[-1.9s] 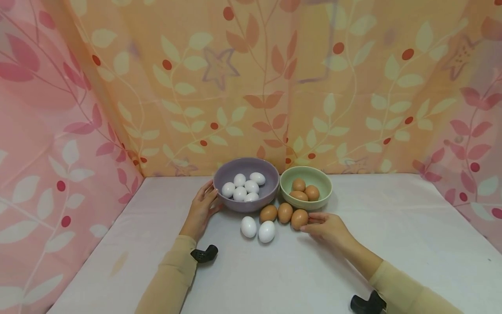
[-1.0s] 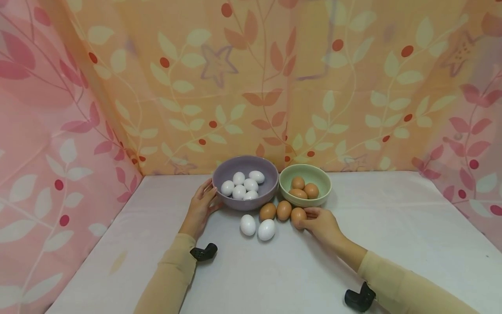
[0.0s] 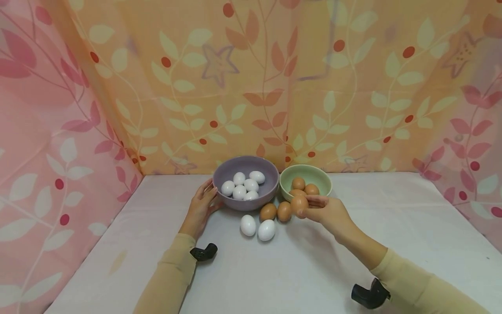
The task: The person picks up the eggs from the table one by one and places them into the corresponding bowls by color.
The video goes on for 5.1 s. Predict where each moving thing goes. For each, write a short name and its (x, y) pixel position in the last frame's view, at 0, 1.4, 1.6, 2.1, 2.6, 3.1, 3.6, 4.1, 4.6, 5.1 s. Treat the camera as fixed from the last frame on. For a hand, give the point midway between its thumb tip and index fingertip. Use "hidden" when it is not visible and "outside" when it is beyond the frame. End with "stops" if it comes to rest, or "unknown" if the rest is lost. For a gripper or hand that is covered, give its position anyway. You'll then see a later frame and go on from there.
brown egg: (299, 205) (294, 178) (294, 178) (293, 180) (292, 183) stops
right hand: (300, 205) (295, 179) (294, 179) (294, 181) (293, 183) (294, 186) (292, 182) (287, 204) (280, 212) (274, 219)

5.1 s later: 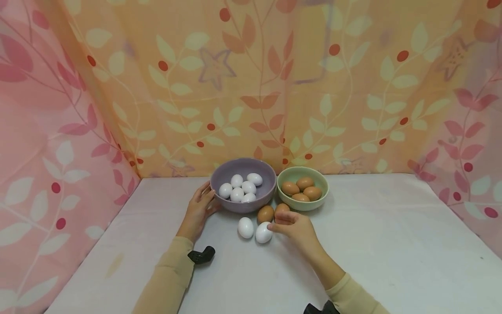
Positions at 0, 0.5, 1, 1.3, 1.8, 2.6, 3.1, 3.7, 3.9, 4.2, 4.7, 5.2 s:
white egg: (264, 232) (264, 232) (264, 232) (264, 232) (264, 232) (264, 233) (265, 234) (266, 235) (267, 233) (267, 221) (266, 193) (257, 182)
right hand: (271, 221) (269, 225) (268, 227) (266, 229) (265, 229) (265, 233) (264, 234) (265, 235) (266, 233) (266, 220) (265, 191) (256, 180)

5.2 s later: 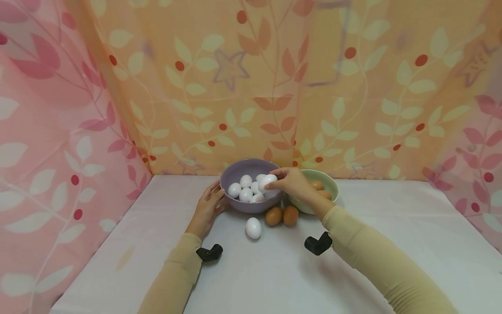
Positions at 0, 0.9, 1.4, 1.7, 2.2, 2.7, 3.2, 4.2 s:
white egg: (267, 183) (253, 188) (262, 188) stops
right hand: (266, 181) (258, 188) (257, 186) (256, 187) (262, 197) (263, 212) (260, 220) (250, 227)

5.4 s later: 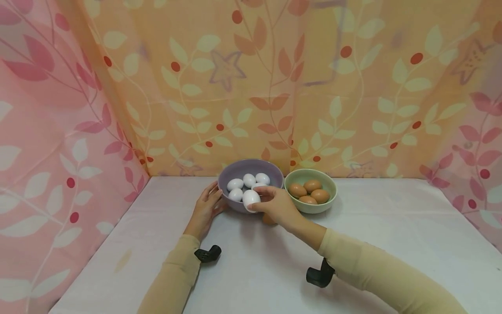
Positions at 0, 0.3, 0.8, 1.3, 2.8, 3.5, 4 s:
white egg: (251, 200) (250, 191) (250, 181) (247, 180) (246, 188) stops
right hand: (248, 199) (247, 189) (247, 180) (244, 179) (243, 188) (244, 189) (244, 183)

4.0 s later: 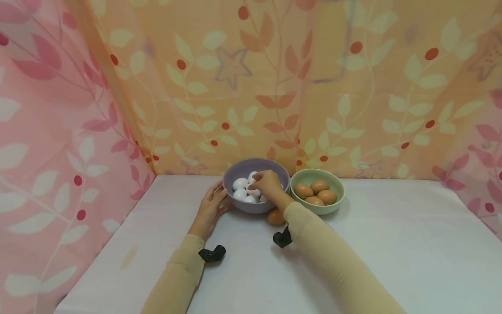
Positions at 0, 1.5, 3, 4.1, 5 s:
brown egg: (294, 220) (294, 220) (294, 216) (294, 216) (302, 198)
right hand: (249, 182) (299, 209) (295, 216) (295, 216) (304, 197)

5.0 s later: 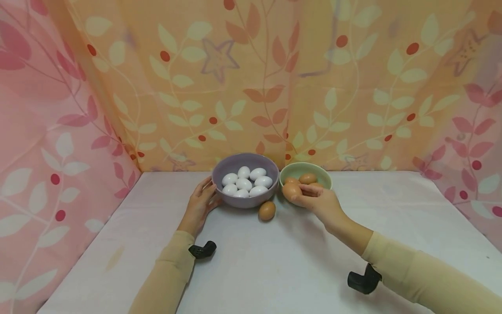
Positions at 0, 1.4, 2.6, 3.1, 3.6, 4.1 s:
right hand: (294, 191) (293, 184) (283, 202) (277, 211) (271, 214) (267, 213)

